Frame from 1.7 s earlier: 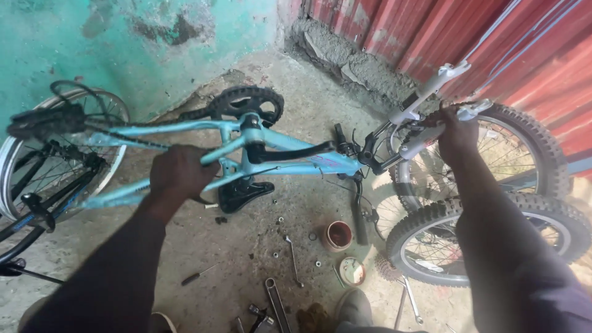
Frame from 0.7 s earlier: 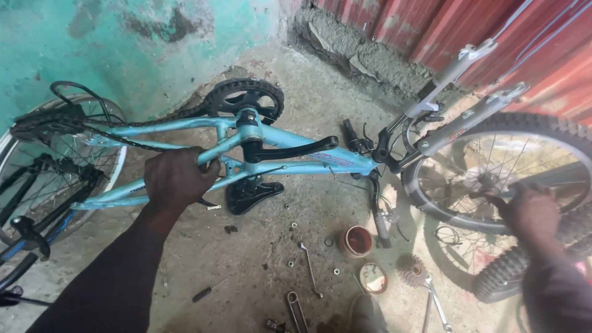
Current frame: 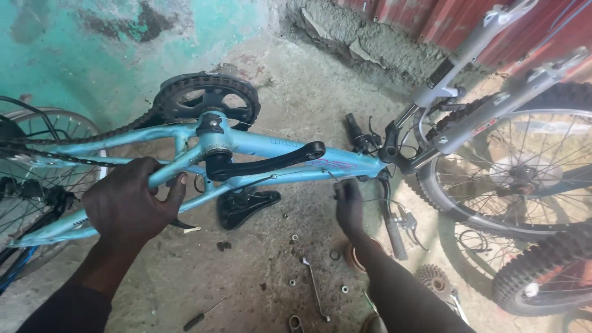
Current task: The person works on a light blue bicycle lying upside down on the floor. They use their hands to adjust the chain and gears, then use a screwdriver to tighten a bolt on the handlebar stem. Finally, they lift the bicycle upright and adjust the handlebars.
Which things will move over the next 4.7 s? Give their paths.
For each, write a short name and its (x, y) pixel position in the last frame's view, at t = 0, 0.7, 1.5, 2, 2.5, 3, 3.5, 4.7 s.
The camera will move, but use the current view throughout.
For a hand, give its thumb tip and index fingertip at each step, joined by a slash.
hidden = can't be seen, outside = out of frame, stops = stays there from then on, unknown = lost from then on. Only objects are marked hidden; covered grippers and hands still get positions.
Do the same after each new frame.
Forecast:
black brake cable: (340, 181) (297, 182) (267, 183) (275, 251) (309, 231) (354, 182) (331, 187) (339, 242)
left hand: (178, 175)/(157, 179) (219, 225)/(228, 203) (226, 186)/(236, 192) (241, 236)/(244, 236) (236, 233)/(244, 234) (277, 244)/(285, 246) (293, 259)/(299, 246) (269, 237)/(264, 219)
right hand: (338, 188)/(339, 189) (319, 209)/(316, 202) (278, 176)/(281, 181) (292, 262)/(285, 252) (330, 232)/(328, 225) (359, 186)/(356, 181) (361, 204)/(362, 203) (393, 203)/(393, 201)

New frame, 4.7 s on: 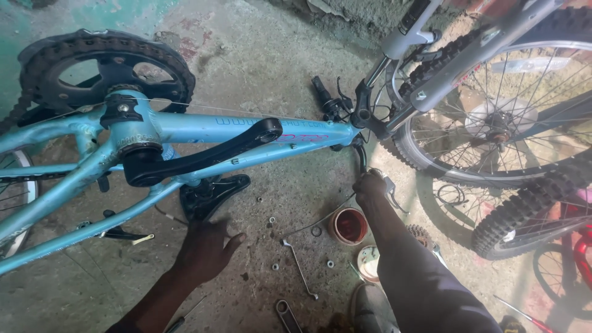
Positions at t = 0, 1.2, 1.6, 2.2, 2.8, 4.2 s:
black brake cable: (319, 220) (274, 210) (237, 239) (264, 223) (267, 225) (275, 205)
left hand: (239, 238)/(230, 219) (198, 237)/(197, 235) (195, 252)/(201, 244) (188, 258)/(194, 252) (190, 258)/(194, 256) (205, 256)/(206, 250)
right hand: (368, 171)/(368, 169) (348, 191)/(341, 180) (322, 194)/(315, 186) (318, 199)/(312, 201) (363, 194)/(353, 180) (301, 201)/(308, 200)

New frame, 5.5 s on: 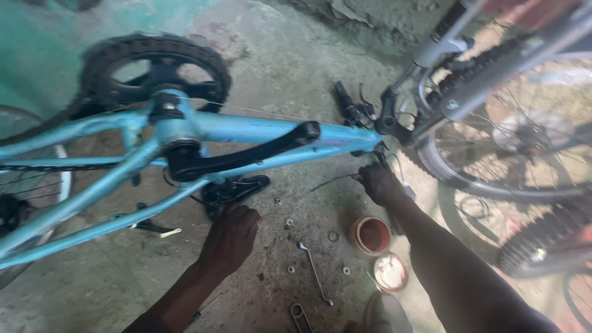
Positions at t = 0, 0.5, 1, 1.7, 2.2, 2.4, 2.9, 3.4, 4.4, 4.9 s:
light blue bicycle: (250, 134) (250, 134) (250, 134) (250, 134) (250, 134) (250, 134) (250, 134) (250, 134) (240, 132) (200, 102)
black brake cable: (314, 188) (337, 170) (322, 235) (300, 230) (286, 227) (313, 172) stops
left hand: (256, 227)/(259, 222) (240, 253)/(235, 229) (201, 205)/(204, 197) (214, 239)/(217, 241) (199, 227)/(202, 224) (242, 254)/(246, 251) (268, 263)/(272, 265) (275, 236)/(276, 225) (198, 82)/(210, 97) outside/(135, 13)
right hand: (358, 179)/(363, 180) (381, 182)/(390, 187) (356, 216)/(363, 215) (349, 224)/(344, 209) (344, 223)/(341, 199) (357, 207)/(363, 190) (414, 201)/(401, 207) (411, 200)/(403, 200) (412, 93)/(387, 106) (398, 112)/(388, 128)

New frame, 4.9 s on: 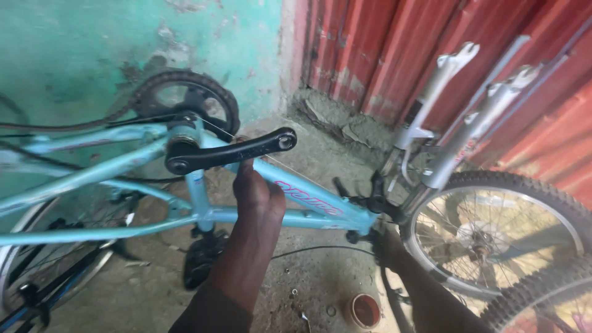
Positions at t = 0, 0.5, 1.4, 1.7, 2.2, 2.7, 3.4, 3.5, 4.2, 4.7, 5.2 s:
light blue bicycle: (268, 185) (241, 152) (211, 126) (246, 131) (262, 154) (189, 162) (218, 257) (233, 273) (257, 269) (308, 249) (318, 247)
left hand: (243, 142)/(254, 149) (153, 130)/(193, 133) (131, 107)/(171, 97) (193, 107)/(225, 101) (256, 144)/(270, 137) (273, 167)/(263, 149) outside outside (229, 291)/(224, 213) (188, 248)/(210, 205) (199, 266)/(205, 205)
right hand: (382, 216)/(376, 226) (485, 109)/(470, 116) (500, 111)/(490, 125) (569, 167)/(566, 117) outside (242, 120)/(257, 86) (278, 246)/(275, 219) (288, 260)/(280, 237) (298, 292)/(305, 239) (434, 290)/(439, 229) (457, 290)/(447, 228)

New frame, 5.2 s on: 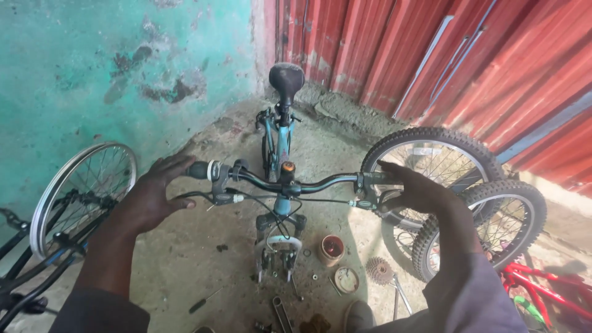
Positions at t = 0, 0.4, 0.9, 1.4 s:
light blue bicycle: (284, 171) (286, 170) (268, 180) (266, 179)
left hand: (194, 203)/(194, 157) (210, 205)/(199, 159) (208, 180)/(186, 173) (194, 173)/(169, 160)
right hand: (382, 204)/(378, 165) (352, 177)/(358, 162) (364, 154)/(372, 190) (358, 157)/(364, 195)

